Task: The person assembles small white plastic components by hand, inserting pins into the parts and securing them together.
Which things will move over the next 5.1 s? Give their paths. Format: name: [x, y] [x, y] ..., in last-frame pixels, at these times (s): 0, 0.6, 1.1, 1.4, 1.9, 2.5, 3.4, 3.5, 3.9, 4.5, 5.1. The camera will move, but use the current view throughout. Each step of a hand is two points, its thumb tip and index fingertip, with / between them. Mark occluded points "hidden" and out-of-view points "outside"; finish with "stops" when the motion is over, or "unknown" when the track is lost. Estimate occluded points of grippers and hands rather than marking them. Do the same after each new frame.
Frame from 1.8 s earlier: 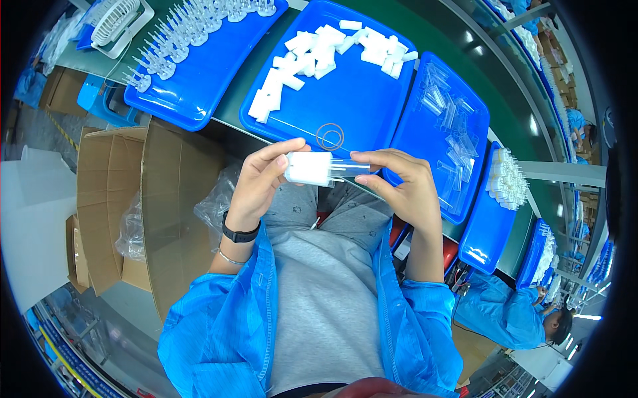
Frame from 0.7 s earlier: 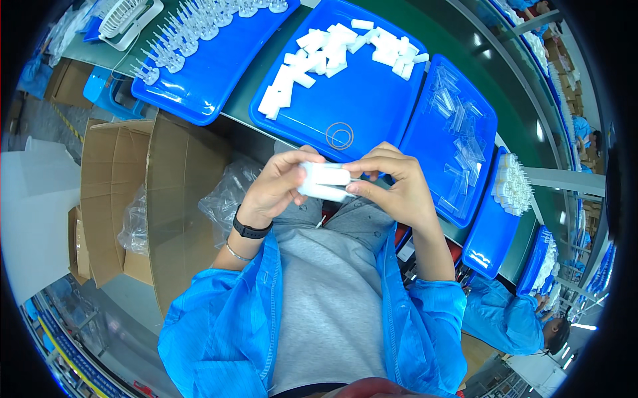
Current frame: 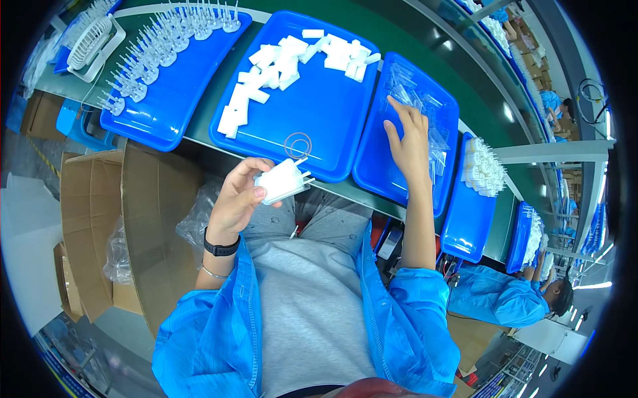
clear plastic sleeve: hidden [389, 128] [318, 178] [309, 178] [313, 182] [321, 171] [302, 178] hidden hidden hidden hidden
clear plastic sleeve: hidden hidden hidden hidden hidden hidden hidden hidden hidden [358, 144] [303, 184]
left hand: [264, 190]/[269, 169] [272, 188]/[275, 164] [286, 193]/[289, 168] [295, 195]/[294, 176] [291, 191]/[290, 177] [273, 181]/[273, 150] [272, 184]/[287, 164] [270, 185]/[275, 170] [271, 185]/[268, 157] [273, 189]/[273, 157] [286, 190]/[285, 169]
right hand: [387, 123]/[389, 100] [381, 129]/[382, 114] [323, 189]/[315, 165] [314, 192]/[311, 159] [321, 193]/[321, 169] [327, 182]/[328, 160] [307, 193]/[298, 167] [306, 202]/[294, 174] [404, 123]/[404, 105] [361, 144]/[365, 116] [309, 193]/[313, 166]

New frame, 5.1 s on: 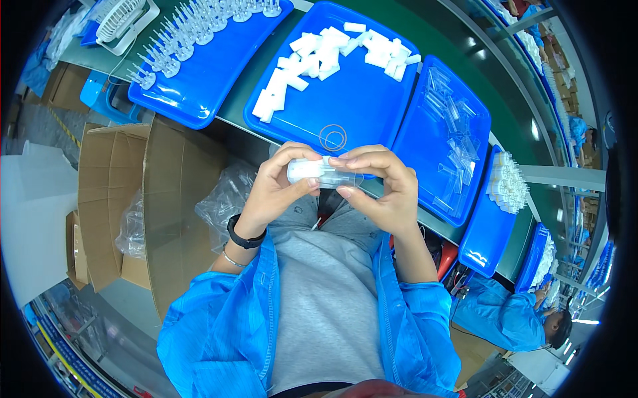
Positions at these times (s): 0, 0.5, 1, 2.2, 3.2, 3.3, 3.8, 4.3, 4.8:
white segmented cylindrical assembly: [309, 173] [313, 175] [320, 176] [307, 173] [319, 182] [321, 182] [313, 174] [311, 175] [322, 179]
clear plastic sleeve: hidden hidden hidden hidden hidden hidden hidden [448, 171] [420, 166]
left hand: [319, 181]/[320, 159] [320, 177]/[324, 162] [321, 174]/[328, 162] [287, 154]/[305, 134] [284, 174]/[313, 158] [284, 176]/[314, 160] [284, 168]/[301, 155] [279, 164]/[297, 149] [301, 177]/[313, 162]
right hand: [343, 187]/[351, 159] [351, 185]/[360, 163] [347, 186]/[363, 162] [349, 187]/[350, 163] [338, 187]/[334, 162] [335, 187]/[331, 163] [399, 152]/[402, 123] [453, 181]/[454, 164] [410, 186]/[429, 140]

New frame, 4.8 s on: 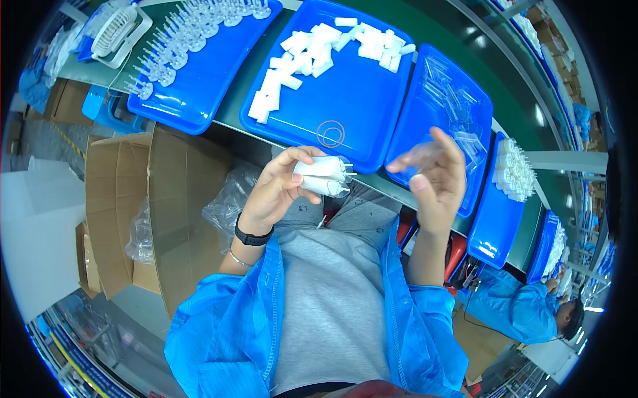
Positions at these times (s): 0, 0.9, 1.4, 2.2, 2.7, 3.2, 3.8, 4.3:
clear plastic sleeve: [419, 157] [344, 175] [359, 177] [369, 184] [370, 187] [358, 178] [353, 173] [332, 172]
left hand: [300, 175]/[311, 159] [323, 185]/[328, 165] [323, 183]/[331, 166] [326, 181]/[334, 164] [325, 181]/[330, 167] [327, 181]/[327, 170] [293, 162]/[307, 138] [294, 163]/[311, 154]
right hand: [410, 178]/[426, 129] [339, 189]/[338, 162] [362, 187]/[362, 169] [359, 190]/[355, 175] [358, 191]/[358, 170] [354, 189]/[356, 177] [355, 185]/[357, 162] [335, 184]/[333, 161]

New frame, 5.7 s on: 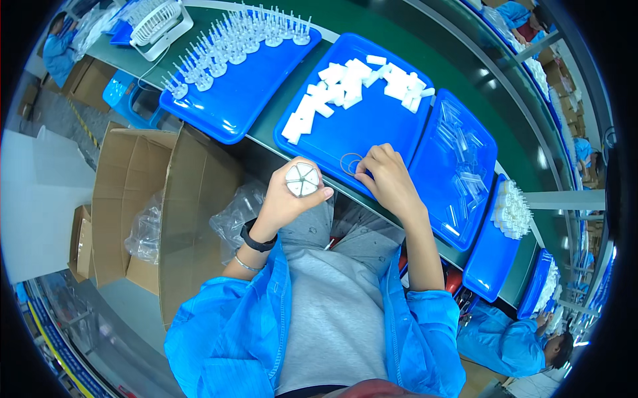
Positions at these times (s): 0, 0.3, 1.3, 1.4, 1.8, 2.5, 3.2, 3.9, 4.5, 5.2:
white segmented cylindrical assembly: [302, 179] [303, 178] [312, 188] [312, 188] [312, 190] [311, 191] [304, 186] [297, 181] [311, 187] [302, 186]
small rubber band: [355, 166] [354, 167] [367, 159] [368, 156] [364, 162] [375, 157] [389, 157] [402, 157] [412, 163] [307, 204]
large rubber band: [352, 164] [353, 165] [366, 158] [367, 155] [362, 161] [371, 158] [376, 160] stops
right hand: [360, 177]/[365, 172] [367, 174]/[370, 171] [372, 165]/[375, 164] [374, 165]/[377, 164] [372, 167]/[371, 161] [380, 161]/[381, 147] [386, 161]/[385, 145] [418, 147]/[412, 130] [426, 158]/[427, 148] [335, 201]/[348, 195]

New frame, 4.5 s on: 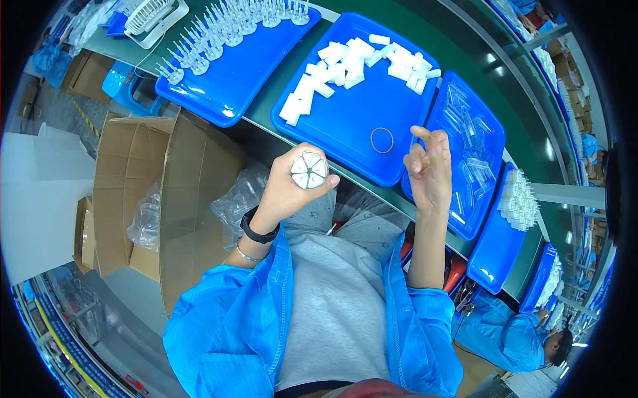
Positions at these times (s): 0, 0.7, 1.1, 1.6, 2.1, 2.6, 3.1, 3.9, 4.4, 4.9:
white segmented cylindrical assembly: [309, 170] [300, 169] [324, 184] [338, 179] [345, 166] [338, 169] [347, 183] [337, 176] [364, 166] [523, 246]
small rubber band: [416, 145] [304, 187] [340, 168] [336, 179] [357, 167] [350, 172] [357, 183] [350, 176] hidden hidden
left hand: [337, 180]/[326, 166] [331, 188]/[321, 173] [351, 191]/[340, 178] [339, 176]/[334, 164] [333, 181]/[331, 140] [324, 180]/[327, 137] [327, 189]/[336, 159] [320, 186]/[324, 155] [341, 188]/[326, 136] [276, 152]/[266, 121]
right hand: [432, 141]/[433, 130] [334, 185]/[348, 178] [383, 174]/[371, 146] [333, 185]/[338, 161] [361, 183]/[363, 148] [357, 186]/[354, 151] [371, 189]/[358, 162] [357, 190]/[356, 157] [374, 181]/[390, 146] [522, 244]/[535, 247]

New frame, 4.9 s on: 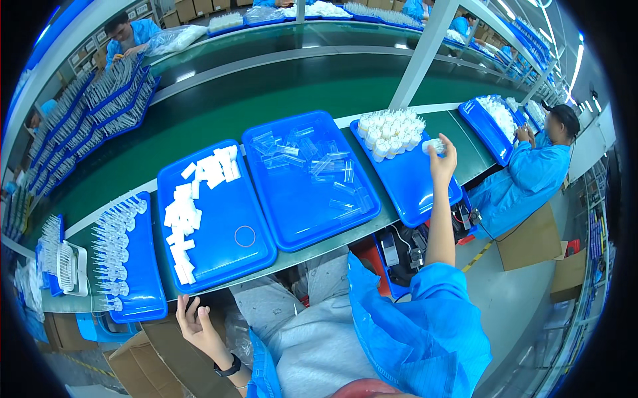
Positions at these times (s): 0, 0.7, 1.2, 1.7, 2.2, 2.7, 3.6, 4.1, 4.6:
round plastic base with pins: [112, 303] [112, 303] [118, 305] [120, 306] [147, 301] [168, 292] [214, 258] [220, 268] [234, 269]
white plastic wedge: hidden hidden hidden hidden [197, 218] [213, 221] [238, 229] [240, 250] [252, 252]
left hand: [200, 308]/[179, 296] [122, 311]/[106, 314] [125, 304]/[114, 310] [126, 307]/[114, 305] [152, 308]/[135, 291] [165, 305]/[162, 289] [216, 269]/[203, 257] [216, 276]/[210, 265] [231, 275]/[222, 266]
right hand: [431, 147]/[442, 134] [425, 133]/[439, 116] [335, 154]/[332, 130] [200, 233]/[179, 229] [202, 226]/[196, 214] [216, 225]/[212, 222] [248, 235]/[237, 226] [251, 253]/[240, 247] [262, 257]/[249, 254]

